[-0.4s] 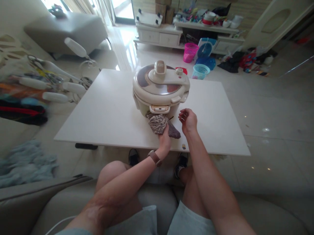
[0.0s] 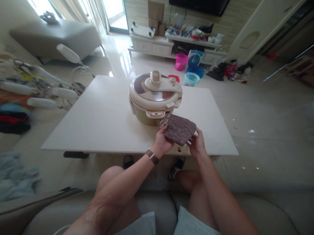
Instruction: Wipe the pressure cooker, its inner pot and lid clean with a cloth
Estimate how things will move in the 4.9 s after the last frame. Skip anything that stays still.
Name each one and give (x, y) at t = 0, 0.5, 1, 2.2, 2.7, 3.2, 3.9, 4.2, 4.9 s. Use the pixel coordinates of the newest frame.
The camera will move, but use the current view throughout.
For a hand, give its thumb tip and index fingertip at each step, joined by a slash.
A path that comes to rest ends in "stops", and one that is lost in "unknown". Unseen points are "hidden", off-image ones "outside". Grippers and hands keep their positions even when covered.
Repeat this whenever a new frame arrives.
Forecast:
brown patterned cloth: (179, 129) (194, 120) (173, 100) (162, 109) (167, 125) (161, 126) (161, 127) (163, 126) (169, 121)
left hand: (169, 125)/(172, 123) (172, 132)/(175, 136) (147, 119)/(148, 120) (139, 116)/(138, 114) (140, 117)/(140, 114) (132, 114)/(130, 112) (133, 118)/(129, 115) (133, 116)/(130, 114) (137, 117)/(134, 114)
right hand: (197, 126)/(191, 130) (194, 124)/(193, 122) (158, 108)/(160, 95) (157, 124)/(156, 110) (168, 124)/(169, 121) (162, 123)/(163, 121) (167, 120)/(164, 121) unknown

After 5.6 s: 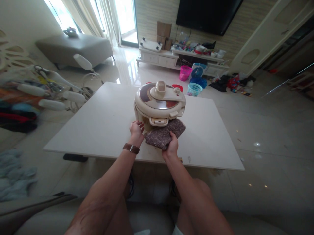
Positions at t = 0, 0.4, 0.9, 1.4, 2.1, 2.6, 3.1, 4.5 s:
left hand: (141, 124)/(138, 122) (140, 124)/(137, 122) (140, 124)/(137, 122) (141, 124)/(138, 122) (142, 124)/(139, 122) (141, 123)/(138, 122) (144, 123)/(139, 122) (153, 121)/(156, 127)

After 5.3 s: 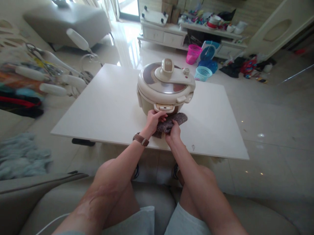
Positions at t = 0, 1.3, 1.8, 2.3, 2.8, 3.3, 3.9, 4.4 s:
brown patterned cloth: (171, 123) (178, 117) (182, 116) (187, 119) (186, 119) (185, 121) (180, 121) (159, 120)
cream and gold pressure cooker with lid: (165, 89) (150, 90) (149, 95) (147, 100) (167, 91) stops
left hand: (166, 112)/(165, 115) (161, 105)/(164, 114) (150, 114)/(151, 121) (133, 119)/(126, 115) (132, 118)/(128, 110) (138, 107)/(137, 98) (157, 120)/(162, 130) (151, 116)/(155, 112)
right hand: (172, 120)/(172, 119) (184, 114)/(182, 113) (186, 113)/(185, 112) (192, 115)/(191, 114) (191, 116)/(190, 115) (190, 118)/(190, 117) (187, 119)/(186, 117) (173, 118)/(174, 117)

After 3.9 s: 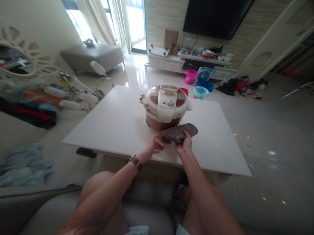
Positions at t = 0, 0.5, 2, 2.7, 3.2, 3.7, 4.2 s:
brown patterned cloth: (178, 133) (158, 132) (155, 113) (153, 129) (144, 121) (145, 121) (150, 126)
left hand: (156, 132)/(161, 141) (151, 128)/(155, 125) (155, 129)/(159, 117) (161, 131)/(160, 130) (151, 121)/(150, 120) (152, 121)/(151, 120) (161, 129)/(160, 130)
right hand: (183, 132)/(182, 130) (170, 130)/(171, 129) (182, 132)/(182, 133) (184, 132)/(183, 132) (181, 128)/(180, 127) (170, 124)/(170, 123) (171, 126)/(169, 123)

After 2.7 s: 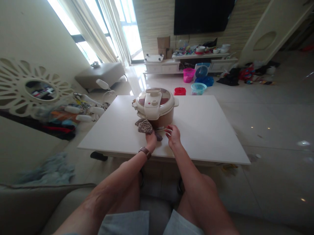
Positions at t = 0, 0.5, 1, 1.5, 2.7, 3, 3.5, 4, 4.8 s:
brown patterned cloth: (146, 127) (139, 122) (138, 121) (142, 125) stops
left hand: (153, 129)/(152, 128) (144, 121)/(144, 121) (144, 121)/(145, 120) (152, 127)/(151, 127) stops
right hand: (169, 126)/(169, 126) (167, 123)/(166, 122) (157, 121)/(158, 120) (158, 122)/(155, 120) stops

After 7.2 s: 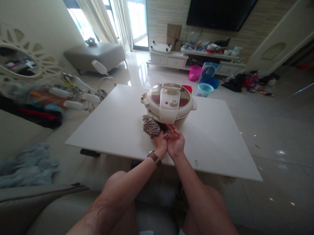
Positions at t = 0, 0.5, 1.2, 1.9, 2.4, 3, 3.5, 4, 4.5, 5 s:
brown patterned cloth: (153, 127) (153, 127) (153, 127) (153, 127) (153, 127) (152, 127) (152, 126) (152, 126) (165, 135) (194, 143)
left hand: (165, 131)/(161, 132) (166, 130)/(161, 132) (165, 131)/(161, 132) (165, 130)/(162, 131) (165, 130)/(161, 132) (166, 130)/(161, 132) (165, 130)/(162, 132) (166, 130)/(162, 132) (172, 138)/(170, 136) (187, 141)/(190, 139)
right hand: (174, 130)/(171, 123) (174, 130)/(171, 124) (174, 130)/(171, 125) (174, 130)/(171, 125) (174, 130)/(171, 125) (174, 130)/(171, 125) (174, 130)/(171, 124) (174, 130)/(171, 125) (188, 134)/(188, 133) (205, 146)/(197, 142)

